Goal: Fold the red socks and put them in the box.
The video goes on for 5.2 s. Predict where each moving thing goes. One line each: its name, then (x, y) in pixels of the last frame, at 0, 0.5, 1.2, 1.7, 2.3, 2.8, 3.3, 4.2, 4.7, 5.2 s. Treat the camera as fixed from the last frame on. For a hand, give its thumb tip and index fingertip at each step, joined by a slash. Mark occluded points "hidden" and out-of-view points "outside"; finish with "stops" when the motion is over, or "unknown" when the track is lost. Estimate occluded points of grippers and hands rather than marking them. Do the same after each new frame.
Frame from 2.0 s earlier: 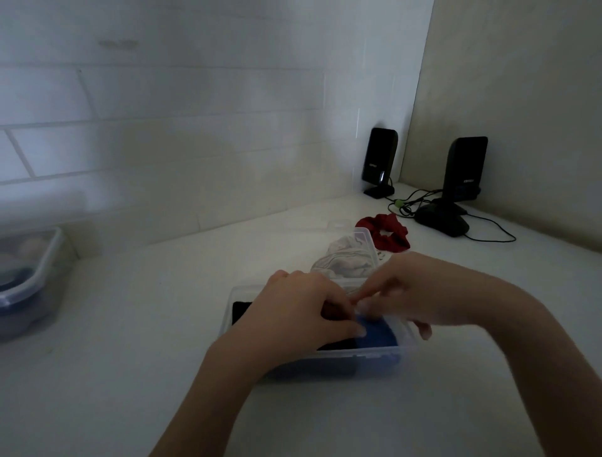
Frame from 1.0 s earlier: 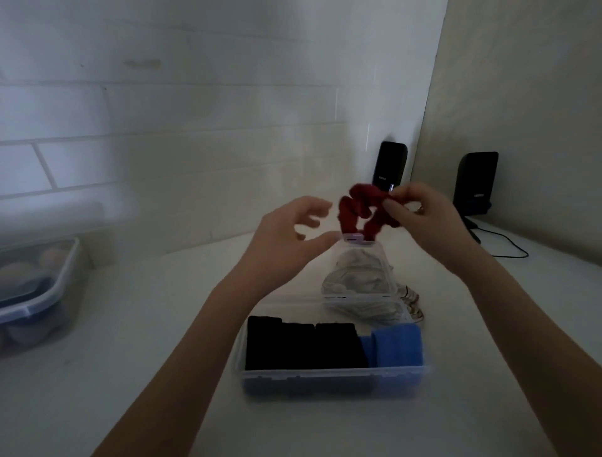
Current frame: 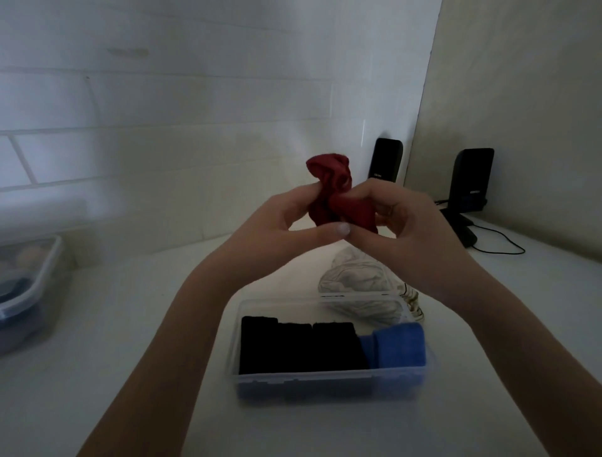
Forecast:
blue socks: (398, 351) (398, 351) (398, 351) (398, 351) (398, 351) (398, 351) (398, 351) (383, 350) (390, 347) (390, 356)
red scrunchie-like socks: (337, 196) (317, 235) (270, 338) (282, 334) (282, 332) (253, 331) stops
left hand: (350, 228)/(354, 198) (324, 264)/(338, 223) (267, 337)/(285, 311) (269, 321)/(275, 310) (269, 330)/(272, 317) (253, 309)/(292, 294) (399, 346)/(391, 323) (363, 345)/(354, 319) (382, 345)/(358, 350) (370, 324)/(367, 323)
right hand: (334, 227)/(330, 207) (333, 229)/(325, 214) (280, 317)/(277, 296) (287, 334)/(283, 313) (291, 336)/(279, 306) (405, 272)/(392, 253) (418, 271)/(411, 262) (388, 379)/(368, 324) (375, 327)/(374, 320) (367, 345)/(369, 331)

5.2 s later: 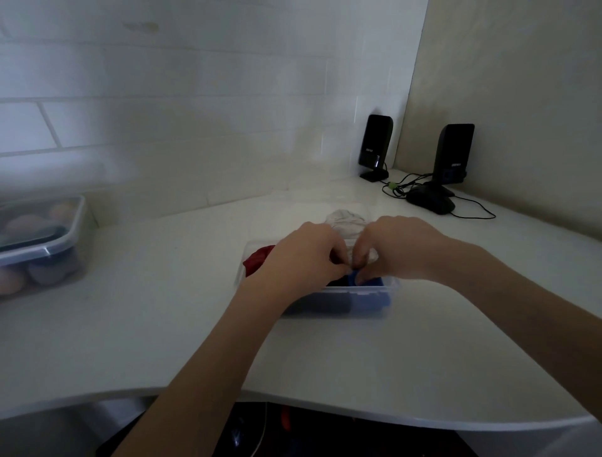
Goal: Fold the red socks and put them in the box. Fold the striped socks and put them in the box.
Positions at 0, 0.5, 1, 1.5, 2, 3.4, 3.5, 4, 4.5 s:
striped socks: (346, 224) (346, 224) (349, 235) (389, 227) (343, 189) (298, 231) (303, 247) (318, 240) (319, 270)
left hand: (352, 262)/(350, 263) (348, 248)/(344, 254) (328, 239)/(324, 249) (326, 244)/(321, 253) (333, 212)/(341, 197) (361, 243)/(319, 137) (368, 257)/(371, 235) (329, 227)/(342, 224) (307, 222)/(334, 205)
right hand: (350, 280)/(352, 270) (355, 300)/(342, 277) (365, 234)/(349, 217) (398, 212)/(394, 197) (355, 170)/(340, 207) (335, 244)/(332, 244) (343, 227)/(337, 223) (355, 194)/(348, 172) (309, 198)/(267, 231)

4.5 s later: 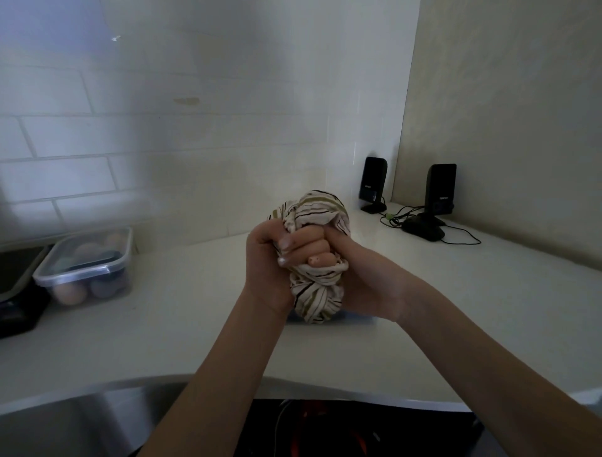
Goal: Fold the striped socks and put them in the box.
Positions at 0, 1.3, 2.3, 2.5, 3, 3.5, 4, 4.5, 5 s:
striped socks: (315, 254) (333, 255) (339, 279) (341, 279) (344, 286) (342, 283) (344, 292) (343, 292) (338, 293)
left hand: (311, 238)/(328, 226) (302, 246)/(298, 220) (321, 280)/(324, 269) (335, 271)/(329, 270) (329, 290)/(333, 277) (333, 290)/(333, 277) (324, 290)/(334, 281) (325, 290)/(331, 276) (319, 291)/(331, 275)
right hand: (313, 224)/(282, 247) (351, 252)/(353, 236) (356, 278)/(337, 265) (360, 287)/(337, 264) (358, 290)/(346, 279) (362, 287)/(339, 269) (356, 287)/(335, 279) (361, 298)/(338, 281) (348, 291)/(332, 280)

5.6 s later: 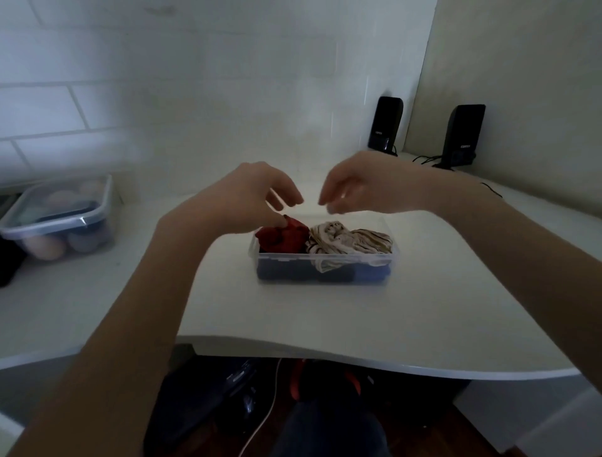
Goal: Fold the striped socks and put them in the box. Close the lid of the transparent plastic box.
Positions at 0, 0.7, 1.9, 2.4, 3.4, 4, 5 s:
striped socks: (348, 244) (348, 244) (334, 237) (323, 243) (343, 237) (343, 237) (254, 206)
transparent plastic box with hinged lid: (324, 254) (324, 254) (320, 248) (318, 248) (319, 245) (321, 249) (243, 215)
left hand: (286, 223)/(303, 202) (287, 246)/(277, 246) (263, 204)/(268, 199) (262, 207)/(268, 196) (249, 209)/(262, 202) (282, 240)/(284, 226) (215, 231)/(231, 209)
right hand: (325, 213)/(317, 205) (286, 268)/(285, 236) (366, 214)/(343, 228) (321, 225)/(334, 250) (378, 174)/(361, 175) (360, 230)/(357, 200) (274, 216)/(262, 199)

